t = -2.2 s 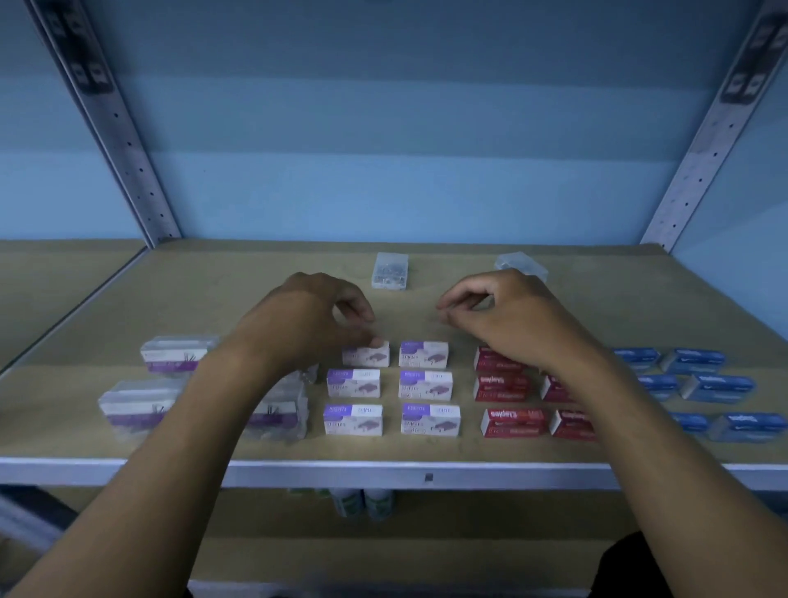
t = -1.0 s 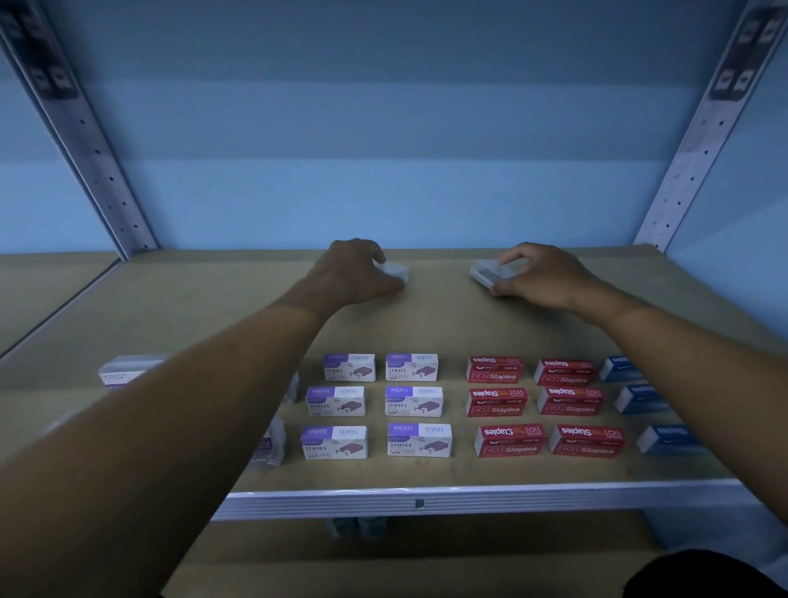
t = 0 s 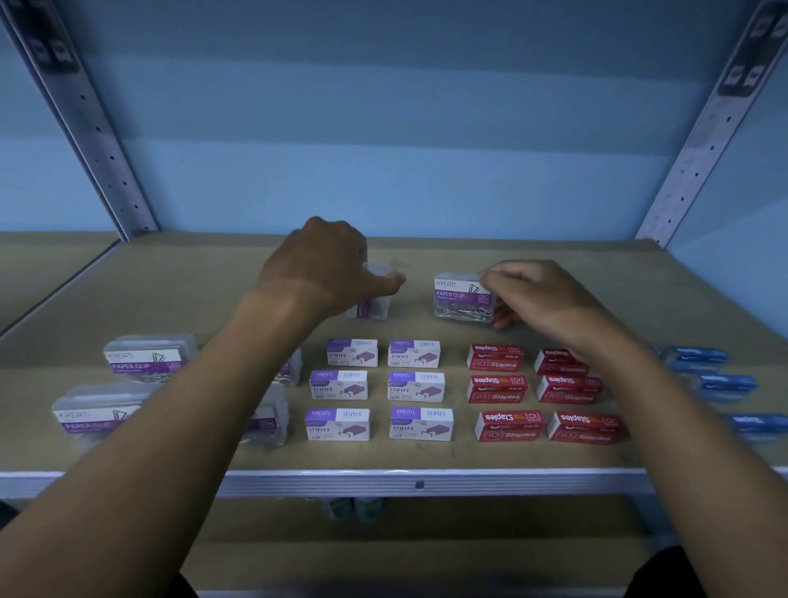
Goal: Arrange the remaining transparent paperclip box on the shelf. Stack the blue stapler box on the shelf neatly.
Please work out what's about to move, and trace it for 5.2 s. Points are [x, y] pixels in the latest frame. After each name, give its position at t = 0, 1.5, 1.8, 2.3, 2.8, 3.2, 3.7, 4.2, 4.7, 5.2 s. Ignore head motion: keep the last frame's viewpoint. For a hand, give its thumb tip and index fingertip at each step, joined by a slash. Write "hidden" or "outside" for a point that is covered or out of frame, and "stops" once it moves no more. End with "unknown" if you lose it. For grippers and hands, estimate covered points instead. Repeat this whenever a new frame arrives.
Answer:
clear paperclip box: [372, 298] [411, 311] [410, 311] [435, 302] [354, 289] [234, 291] [181, 311] [181, 322] [180, 322] [173, 332]
clear paperclip box: [464, 298] [470, 309] [470, 310] [511, 302] [455, 297] [351, 293] [288, 308] [278, 313] stops
left hand: [404, 271]/[360, 272] [389, 321]/[392, 284] [399, 319]/[395, 290] [425, 307]/[410, 281] [343, 289]/[339, 266] [229, 290]/[228, 260] [174, 310]/[180, 276] [166, 316]/[181, 286] [170, 307]/[170, 274] [231, 279]/[234, 261]
right hand: [481, 275]/[470, 295] [477, 303]/[476, 287] [475, 309]/[475, 285] [525, 294]/[518, 275] [469, 291]/[463, 268] [365, 288]/[359, 266] [303, 297]/[296, 280] [291, 304]/[284, 286] [293, 304]/[284, 284] [377, 289]/[356, 271]

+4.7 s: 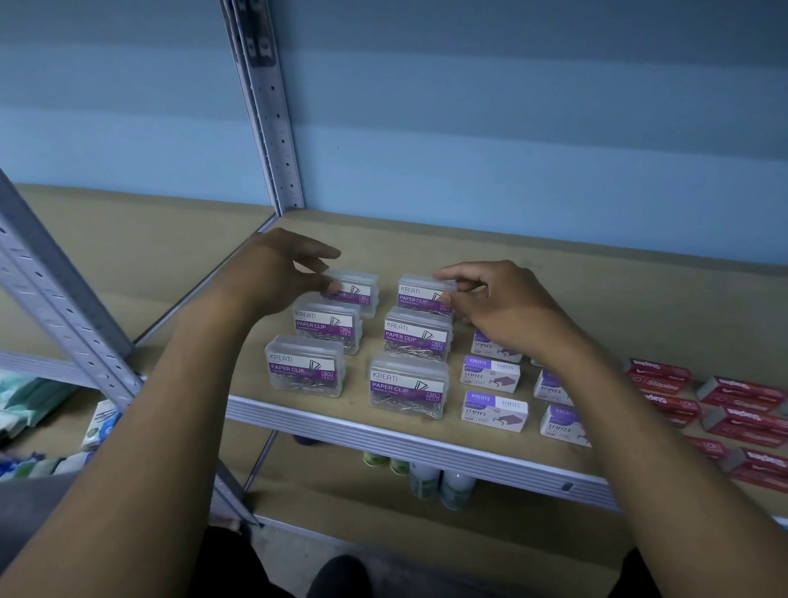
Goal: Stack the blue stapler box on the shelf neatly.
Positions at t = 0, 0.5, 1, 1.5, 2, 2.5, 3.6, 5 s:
clear paperclip box: [352, 293] [376, 302] [376, 302] hidden hidden hidden hidden hidden
left hand: [340, 279]/[339, 249] [413, 261]/[413, 245] [771, 394]/[751, 353] outside outside outside outside outside
right hand: [443, 290]/[434, 271] [546, 288]/[526, 267] outside outside outside outside outside outside

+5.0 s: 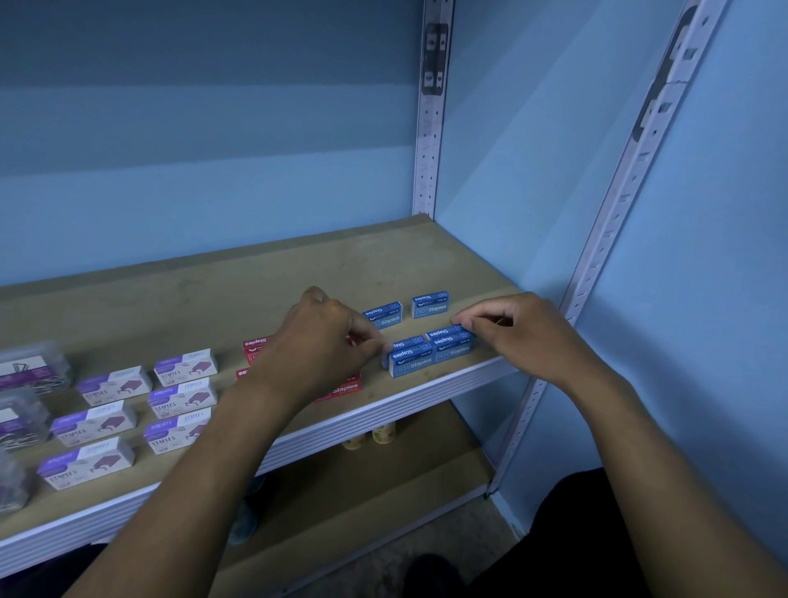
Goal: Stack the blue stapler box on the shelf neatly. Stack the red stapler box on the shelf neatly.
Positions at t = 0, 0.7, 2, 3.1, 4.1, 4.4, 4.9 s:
blue staples box: [383, 316] [383, 316] [389, 316] [405, 335] [404, 339] hidden hidden
blue staples box: [430, 305] [430, 305] [430, 307] [440, 327] [427, 333] stops
left hand: [395, 340]/[394, 334] [416, 359]/[400, 331] [377, 303]/[372, 298] [393, 327]/[392, 321] [305, 329]/[300, 313] [277, 355]/[271, 331] [272, 364]/[267, 345]
right hand: [464, 317]/[453, 320] [452, 343]/[446, 316] [441, 298]/[433, 294] [448, 318]/[442, 318] [403, 296]/[394, 292] [334, 339]/[331, 325] [329, 349]/[325, 340]

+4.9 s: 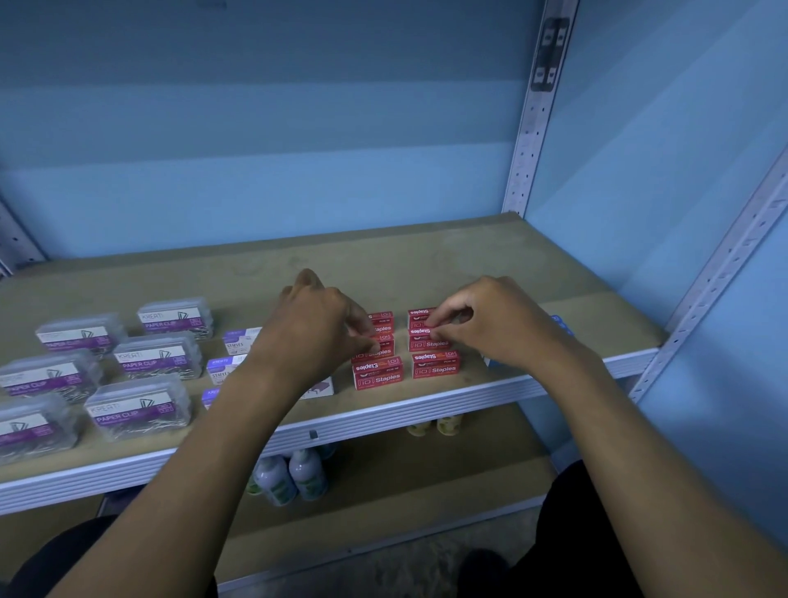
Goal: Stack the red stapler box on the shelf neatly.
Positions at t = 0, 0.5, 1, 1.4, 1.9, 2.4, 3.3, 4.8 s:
red staples box: [377, 346] [378, 350] [382, 356] [381, 359] [383, 357] stops
red staples box: [379, 323] [379, 323] [379, 323] [379, 323] [379, 323] [379, 323] [377, 324] [392, 348]
red staples box: [422, 319] [422, 319] [422, 319] [422, 319] [422, 319] [422, 319] [426, 320] [429, 343]
left hand: [381, 337]/[375, 321] [383, 335]/[380, 316] [385, 349]/[383, 333] [387, 350]/[388, 341] [395, 365]/[393, 341] [405, 365]/[402, 339] [373, 308]/[374, 298] [383, 337]/[384, 331]
right hand: [429, 331]/[425, 322] [436, 332]/[434, 324] [437, 339]/[432, 331] [435, 338]/[427, 338] [435, 366]/[426, 342] [431, 366]/[423, 342] [428, 310]/[420, 303] [426, 333]/[418, 331]

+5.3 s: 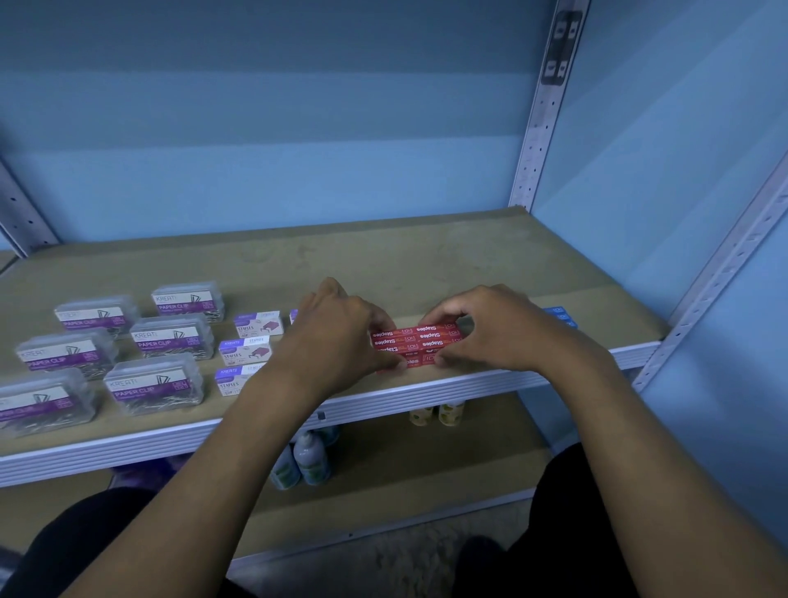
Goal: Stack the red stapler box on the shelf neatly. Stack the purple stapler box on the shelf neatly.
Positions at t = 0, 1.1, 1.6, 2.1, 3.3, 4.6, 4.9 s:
purple and white staples box: [234, 380] [234, 380] [234, 380] [234, 380] [243, 378] [265, 377] [265, 377]
purple and white staples box: [244, 350] [244, 350] [242, 350] [243, 362] [246, 362] [262, 361] [262, 360]
left hand: [409, 355]/[399, 318] [262, 336]/[259, 318] [251, 335]/[257, 318] [247, 345]/[257, 334] [266, 380]/[263, 346] [284, 377]/[279, 343] [261, 321]/[257, 297]
right hand: [427, 361]/[419, 321] [302, 334]/[298, 317] [304, 334]/[301, 326] [316, 341]/[304, 338] [302, 369]/[311, 341] [296, 378]/[301, 350] [304, 317]/[308, 300]

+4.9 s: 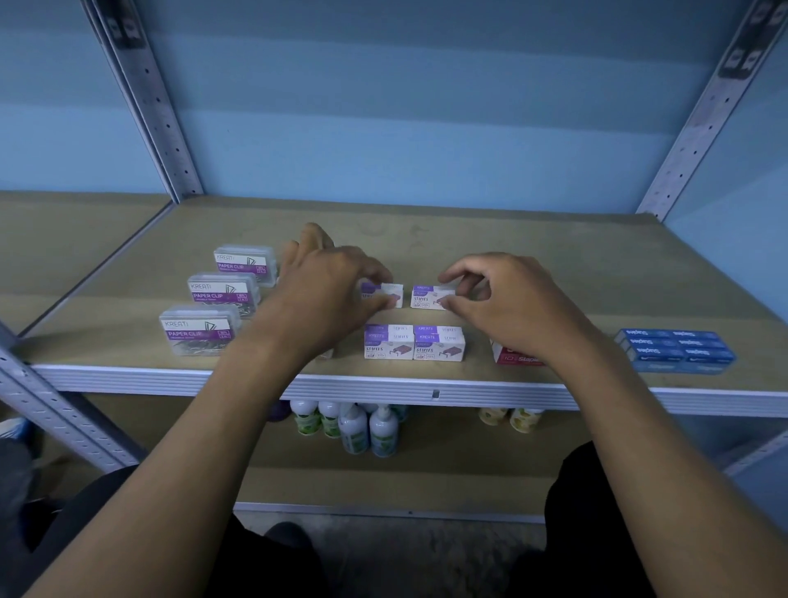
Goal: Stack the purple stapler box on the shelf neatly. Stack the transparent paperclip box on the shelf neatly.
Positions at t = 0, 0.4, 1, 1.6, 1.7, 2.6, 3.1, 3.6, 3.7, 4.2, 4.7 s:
purple and white staples box: [383, 295] [385, 294] [389, 295] [393, 314] [393, 315] [390, 320] [385, 319] [385, 319] [385, 319] hidden hidden
purple and white staples box: [432, 296] [432, 296] [432, 296] [435, 316] [436, 317] [437, 322] [438, 322] hidden hidden hidden hidden
left hand: [399, 292]/[394, 269] [382, 280]/[393, 268] [387, 280]/[389, 269] [393, 303]/[396, 294] [395, 306]/[396, 295] [415, 357]/[404, 314] [414, 343]/[402, 295] [323, 279]/[311, 247] [307, 276]/[295, 247] [264, 281]/[252, 262] [231, 281]/[246, 263]
right hand: [437, 296]/[439, 279] [445, 287]/[438, 273] [435, 289]/[433, 284] [442, 309]/[436, 303] [443, 310]/[435, 304] [425, 356]/[426, 317] [408, 342]/[420, 297] [359, 292]/[364, 271] [346, 292]/[350, 271] [312, 291]/[312, 262] [314, 288]/[303, 266]

